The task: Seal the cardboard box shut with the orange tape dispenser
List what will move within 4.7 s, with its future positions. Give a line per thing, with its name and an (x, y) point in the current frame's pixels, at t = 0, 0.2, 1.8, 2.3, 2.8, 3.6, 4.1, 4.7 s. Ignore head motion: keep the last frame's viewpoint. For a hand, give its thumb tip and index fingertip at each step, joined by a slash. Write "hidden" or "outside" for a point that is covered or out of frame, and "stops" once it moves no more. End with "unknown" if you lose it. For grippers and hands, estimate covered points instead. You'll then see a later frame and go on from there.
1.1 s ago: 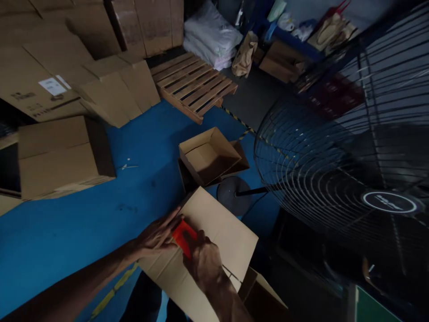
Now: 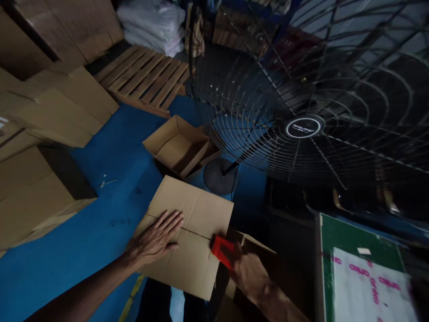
orange tape dispenser: (224, 251) (241, 257) (237, 243) (241, 268) (209, 281) (208, 299) (204, 283) (224, 268)
right hand: (238, 266)/(226, 255) (253, 270)/(242, 262) (245, 245)/(246, 236) (242, 275)/(250, 260) (201, 292)/(221, 279) (196, 315)/(218, 295) (188, 296)/(214, 281) (216, 290)/(232, 264)

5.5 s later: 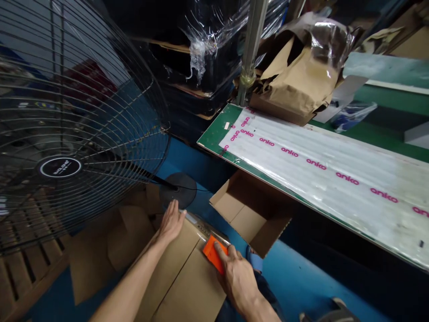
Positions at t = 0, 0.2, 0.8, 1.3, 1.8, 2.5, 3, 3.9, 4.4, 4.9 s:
orange tape dispenser: (216, 253) (218, 255) (252, 280) (250, 255) (221, 230) (275, 264) (265, 253) (242, 239) (181, 199) (173, 210)
left hand: (180, 210)/(175, 200) (185, 211)/(176, 202) (182, 209)/(174, 201) (179, 204)/(181, 208) (178, 205)/(180, 200) (240, 260)/(241, 263) (220, 256)/(220, 239) (205, 266)/(200, 251) (202, 272)/(195, 256) (201, 272)/(194, 255)
right hand: (228, 271)/(215, 243) (234, 274)/(218, 247) (267, 297)/(250, 267) (251, 256)/(249, 237) (216, 223)/(215, 214) (279, 259)/(276, 246) (268, 248)/(265, 235) (242, 237)/(239, 224) (181, 193)/(184, 188) unknown

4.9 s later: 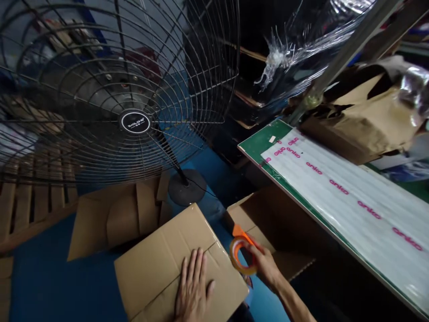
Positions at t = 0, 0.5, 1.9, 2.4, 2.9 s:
orange tape dispenser: (195, 200) (185, 209) hidden hidden outside
left hand: (206, 275)/(205, 254) (211, 280)/(207, 257) outside (104, 292)/(105, 297) (128, 255)/(127, 260)

